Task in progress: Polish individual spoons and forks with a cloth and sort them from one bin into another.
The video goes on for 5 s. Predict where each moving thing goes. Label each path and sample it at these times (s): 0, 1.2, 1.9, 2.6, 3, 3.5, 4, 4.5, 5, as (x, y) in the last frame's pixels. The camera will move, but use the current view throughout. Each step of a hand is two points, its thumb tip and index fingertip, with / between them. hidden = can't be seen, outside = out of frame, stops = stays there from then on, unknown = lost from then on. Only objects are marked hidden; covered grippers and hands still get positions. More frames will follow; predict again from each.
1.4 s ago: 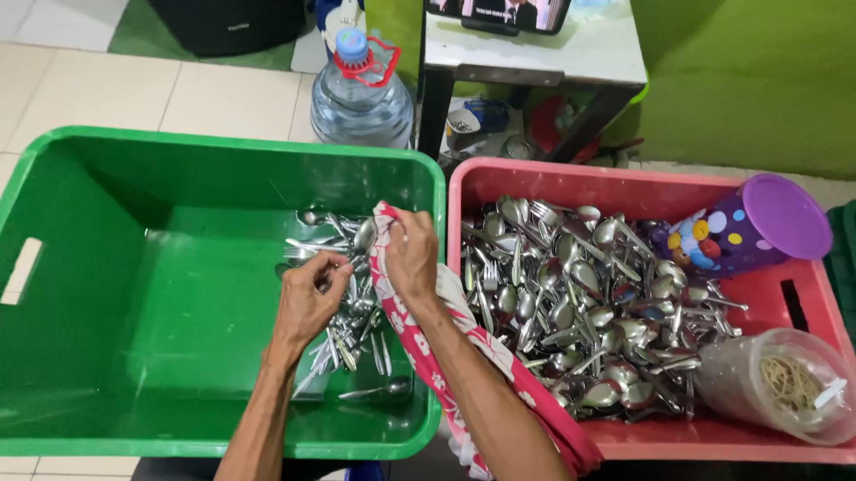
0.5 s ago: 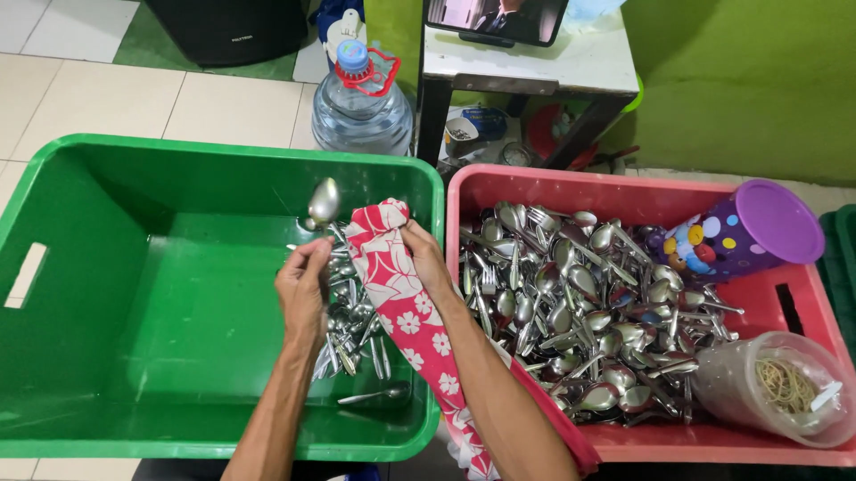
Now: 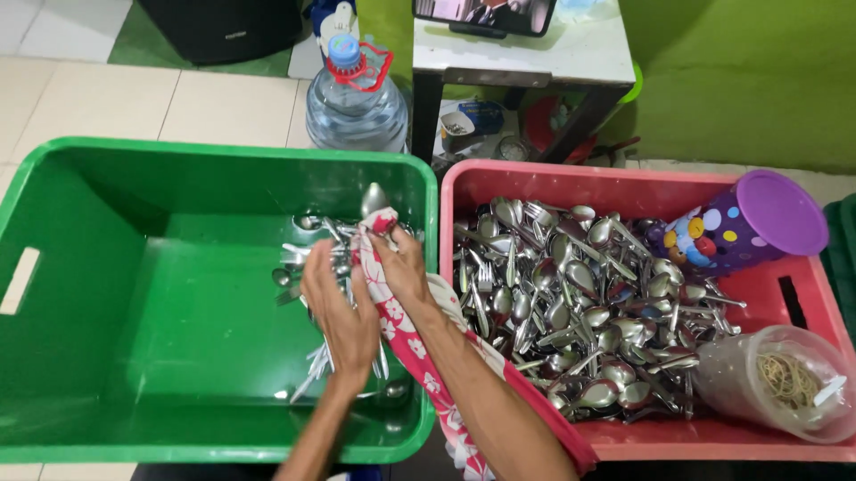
red and white floral cloth: (412, 337) (410, 336) (407, 343) (437, 328) (432, 330) (438, 332) (428, 346) (414, 351) (415, 348)
first bunch of steel spoons: (373, 214) (314, 246) (241, 229) (350, 271) (344, 291) (316, 265) (307, 275) (294, 273) (299, 235)
left hand: (360, 270)/(337, 242) (320, 222)/(363, 232) (196, 184)/(247, 189) (349, 258)/(359, 272) (335, 246)/(347, 246) (299, 238)/(319, 225) (278, 232)/(304, 235) (249, 232)/(259, 220) (297, 249)/(320, 241)
right hand: (371, 238)/(370, 226) (329, 281)/(320, 279) (330, 288)/(334, 303) (372, 235)/(372, 233) (370, 242)/(372, 232) (326, 288)/(322, 285) (324, 308)/(343, 307) (323, 315)/(336, 319) (359, 262)/(350, 271)

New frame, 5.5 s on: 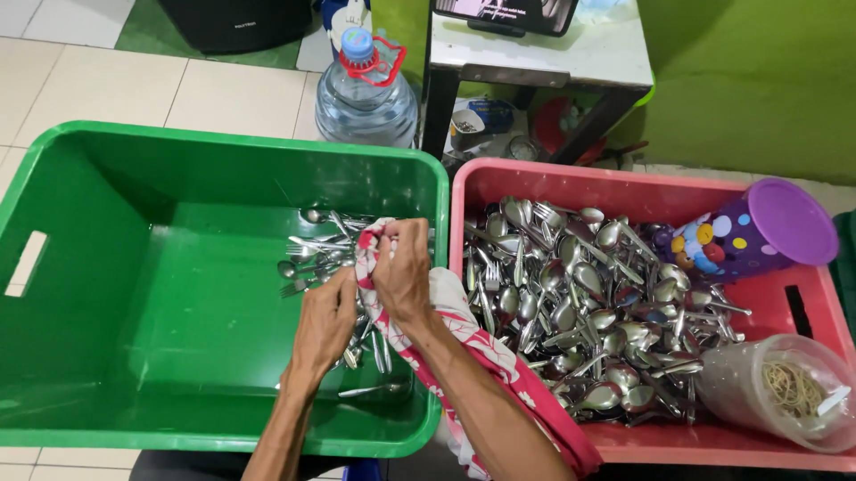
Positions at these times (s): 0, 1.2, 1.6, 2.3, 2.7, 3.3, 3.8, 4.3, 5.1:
red and white floral cloth: (441, 331) (416, 337) (421, 333) (417, 337) (418, 340) (419, 334) (418, 330) (416, 331) (422, 347)
second bunch of steel spoons: hidden hidden hidden (309, 254) (287, 256) (306, 251) (351, 263) (314, 252) (297, 256)
left hand: (346, 277)/(366, 297) (325, 253)/(332, 246) (309, 300)/(301, 300) (308, 256)/(310, 241) (273, 235)/(276, 239) (294, 245)/(292, 242) (359, 267)/(358, 256) (317, 238)/(321, 239) (280, 233)/(278, 230)
right hand: (385, 239)/(384, 236) (385, 256)/(381, 237) (390, 242)/(383, 226) (376, 248)/(384, 238) (382, 262)/(382, 228) (380, 241)/(372, 228) (401, 230)/(392, 220) (399, 233)/(392, 220) (346, 301)/(360, 307)

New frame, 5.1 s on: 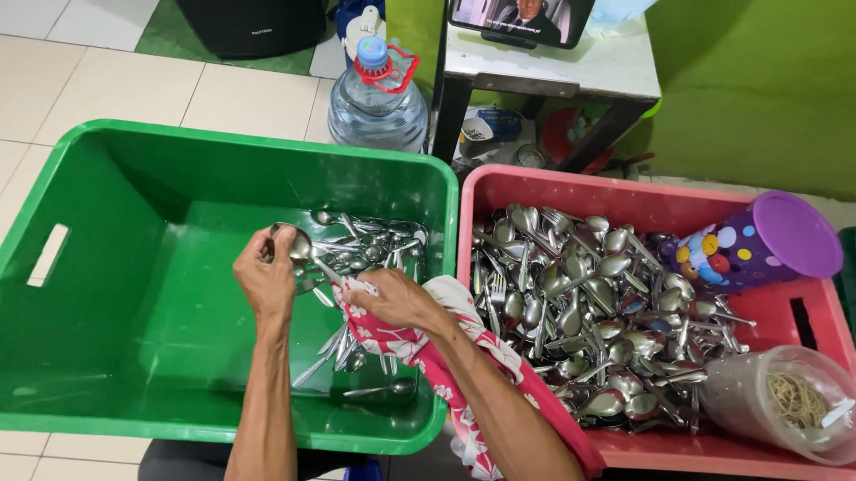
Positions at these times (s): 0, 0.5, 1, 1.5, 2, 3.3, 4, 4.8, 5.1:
red and white floral cloth: (428, 347) (442, 338) (428, 343) (424, 347) (449, 339) (435, 343) (428, 344) (432, 350) (445, 339)
second bunch of steel spoons: (308, 254) (366, 192) (377, 191) (283, 202) (363, 268) (348, 280) (343, 280) (365, 250) (347, 258)
left hand: (292, 230)/(290, 228) (379, 272)/(387, 294) (374, 279)/(366, 299) (293, 225)/(315, 226) (355, 286)/(367, 298) (339, 313)/(347, 321) (329, 323)/(337, 306) (357, 293)/(347, 267) (338, 294)/(324, 267)
right hand: (354, 299)/(367, 306) (380, 247)/(387, 257) (380, 241)/(388, 263) (348, 286)/(361, 296) (370, 254)/(369, 248) (378, 243)/(366, 232) (401, 235)/(399, 218) (365, 261)/(364, 268) (398, 242)/(396, 228)

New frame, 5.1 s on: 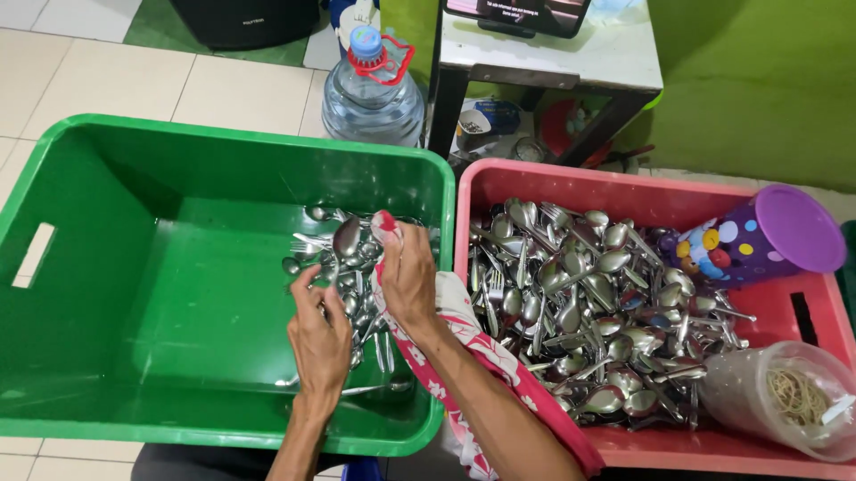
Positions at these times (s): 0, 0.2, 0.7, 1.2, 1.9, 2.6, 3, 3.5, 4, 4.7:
red and white floral cloth: (441, 337) (453, 337) (452, 341) (434, 348) (416, 357) (447, 328) (434, 328) (431, 330) (422, 335) (435, 293)
second bunch of steel spoons: (340, 257) (354, 267) (365, 290) (372, 289) (327, 268) (365, 261) (310, 258) (266, 285) (278, 260) (348, 259)
left hand: (332, 294)/(317, 267) (356, 301)/(340, 266) (385, 332)/(348, 276) (410, 339)/(349, 253) (307, 230)/(325, 225) (344, 236)/(361, 224) (289, 244)/(304, 235) (216, 267)/(220, 255) (255, 232)/(263, 220) (337, 228)/(351, 222)
right hand: (392, 239)/(390, 225) (356, 254)/(358, 224) (363, 275)/(364, 270) (360, 258)/(362, 265) (335, 289)/(337, 302) (368, 254)/(366, 223) (329, 299)/(304, 272) (334, 327)/(321, 310) (341, 283)/(338, 262) (417, 218)/(406, 203)

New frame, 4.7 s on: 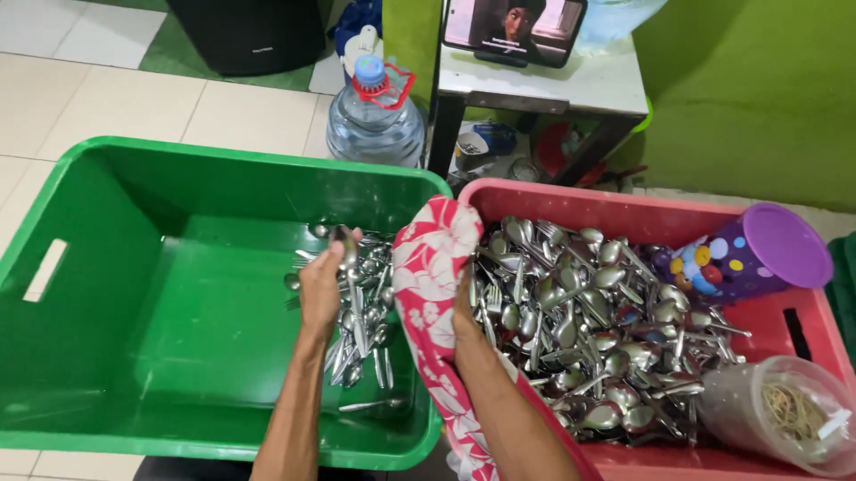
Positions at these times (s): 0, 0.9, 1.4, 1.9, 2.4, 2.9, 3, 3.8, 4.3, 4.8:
red and white floral cloth: (435, 307) (410, 350) (416, 351) (415, 353) (429, 357) (423, 361) (421, 362) (425, 360) stops
second bunch of steel spoons: (350, 274) (352, 243) (308, 275) (272, 244) hidden hidden hidden hidden hidden hidden
left hand: (340, 244)/(354, 238) (366, 325)/(366, 339) (319, 264)/(303, 252) (257, 199)/(267, 219) (390, 217)/(383, 201) (388, 284)/(405, 262) (397, 300)/(405, 271) (369, 294)/(360, 282) (374, 302)/(361, 305) (361, 272)/(355, 269)
right hand: (417, 235)/(407, 220) (350, 284)/(350, 298) (332, 311)/(347, 329) (324, 355)/(353, 357) (325, 394)/(351, 381) (340, 406)/(361, 385) (349, 397)/(361, 388) (352, 399)/(367, 391) (355, 395)/(369, 391) (346, 391)/(373, 386)

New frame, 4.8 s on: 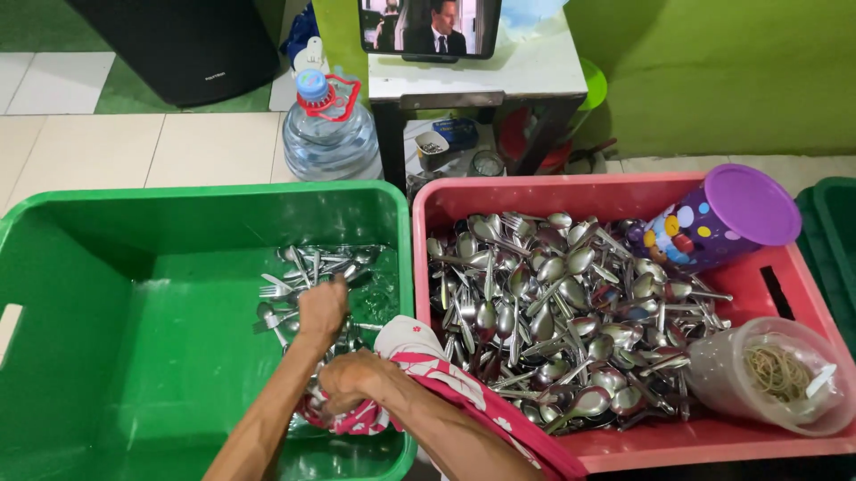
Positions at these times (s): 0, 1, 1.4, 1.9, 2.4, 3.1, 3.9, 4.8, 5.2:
red and white floral cloth: (412, 367) (398, 387) (398, 379) (423, 358) (433, 353) (422, 358) (397, 367) stops
third bunch of steel spoons: (345, 275) (256, 315) (251, 295) (315, 297) (320, 303) (327, 292) (340, 307) (356, 278) (358, 273)
left hand: (339, 288)/(333, 286) (246, 321)/(240, 322) (238, 313)/(241, 314) (306, 304)/(320, 314) (314, 310)/(327, 317) (312, 309)/(327, 317) (328, 321)/(345, 335) (291, 313)/(309, 311) (344, 319)/(371, 318)
right hand: (329, 414)/(356, 405) (320, 412)/(313, 389) (307, 361)/(298, 345) (336, 289)/(326, 267) (329, 304)/(326, 287) (362, 263)/(355, 248) (348, 269)/(329, 263) (347, 265)/(344, 266) (357, 251)/(354, 256)

